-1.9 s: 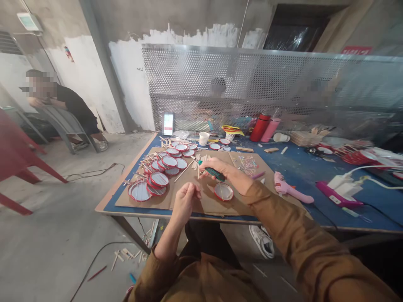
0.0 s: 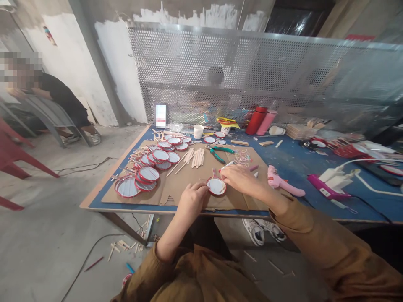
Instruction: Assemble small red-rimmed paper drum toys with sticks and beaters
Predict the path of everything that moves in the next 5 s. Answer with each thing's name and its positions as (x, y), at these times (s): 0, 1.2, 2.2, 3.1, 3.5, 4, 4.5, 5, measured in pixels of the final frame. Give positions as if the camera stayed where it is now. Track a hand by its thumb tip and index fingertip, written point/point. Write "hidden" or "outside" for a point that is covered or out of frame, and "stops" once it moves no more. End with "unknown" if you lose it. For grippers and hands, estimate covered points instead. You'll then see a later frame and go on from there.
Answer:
left hand: (208, 191)/(213, 191) (203, 182)/(202, 178) (202, 182)/(202, 177) (202, 183)/(202, 178) stops
right hand: (225, 179)/(224, 181) (219, 184)/(218, 188) (214, 190)/(213, 192) (215, 187)/(214, 190) (222, 186)/(223, 187) (219, 183)/(218, 187) (216, 179)/(215, 181) (211, 180)/(210, 181)

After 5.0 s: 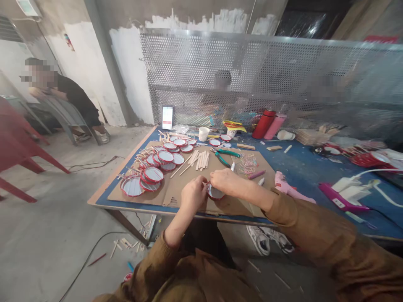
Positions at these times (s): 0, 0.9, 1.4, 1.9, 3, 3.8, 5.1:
pink hot glue gun: (286, 186) (286, 186) (286, 186) (286, 186) (286, 186) (286, 186) (310, 187)
left hand: (206, 186)/(207, 183) (207, 186)/(208, 190) (206, 185)/(206, 185) (205, 185)/(206, 186) (205, 186)/(206, 186) (202, 177)/(203, 181) (204, 184)/(204, 188)
right hand: (215, 183)/(214, 184) (217, 182)/(214, 185) (222, 187)/(218, 189) (223, 192)/(211, 189) (223, 189)/(213, 186) (210, 202)/(207, 174) (296, 188)/(295, 189)

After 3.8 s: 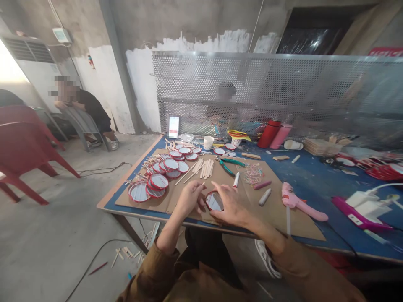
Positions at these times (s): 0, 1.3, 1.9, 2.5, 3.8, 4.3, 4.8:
pink hot glue gun: (296, 200) (319, 200) (234, 211) (228, 214) stops
left hand: (206, 185)/(207, 189) (208, 192)/(208, 197) stops
right hand: (214, 211)/(211, 183) (305, 201)/(304, 202) (234, 223)/(230, 221) (229, 226)/(224, 223) stops

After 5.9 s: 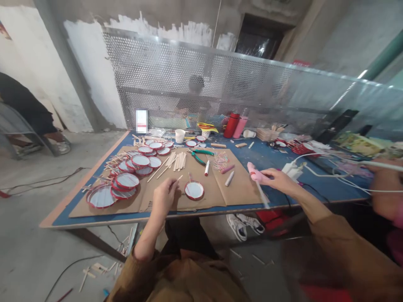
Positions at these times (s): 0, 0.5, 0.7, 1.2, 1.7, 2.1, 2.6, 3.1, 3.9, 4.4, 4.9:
red-rimmed paper drum: (195, 190) (195, 190) (195, 190) (195, 190) (195, 190) (195, 190) (195, 190) (194, 190) (189, 199) stops
right hand: (257, 180)/(257, 176) (255, 176)/(254, 174) (257, 176)/(254, 173) (226, 171)/(223, 173) (186, 178)/(183, 180) (183, 180)/(182, 185) (206, 176)/(206, 179) (192, 194)/(197, 180) (184, 206)/(191, 180) (184, 207)/(189, 182) (184, 208)/(188, 182)

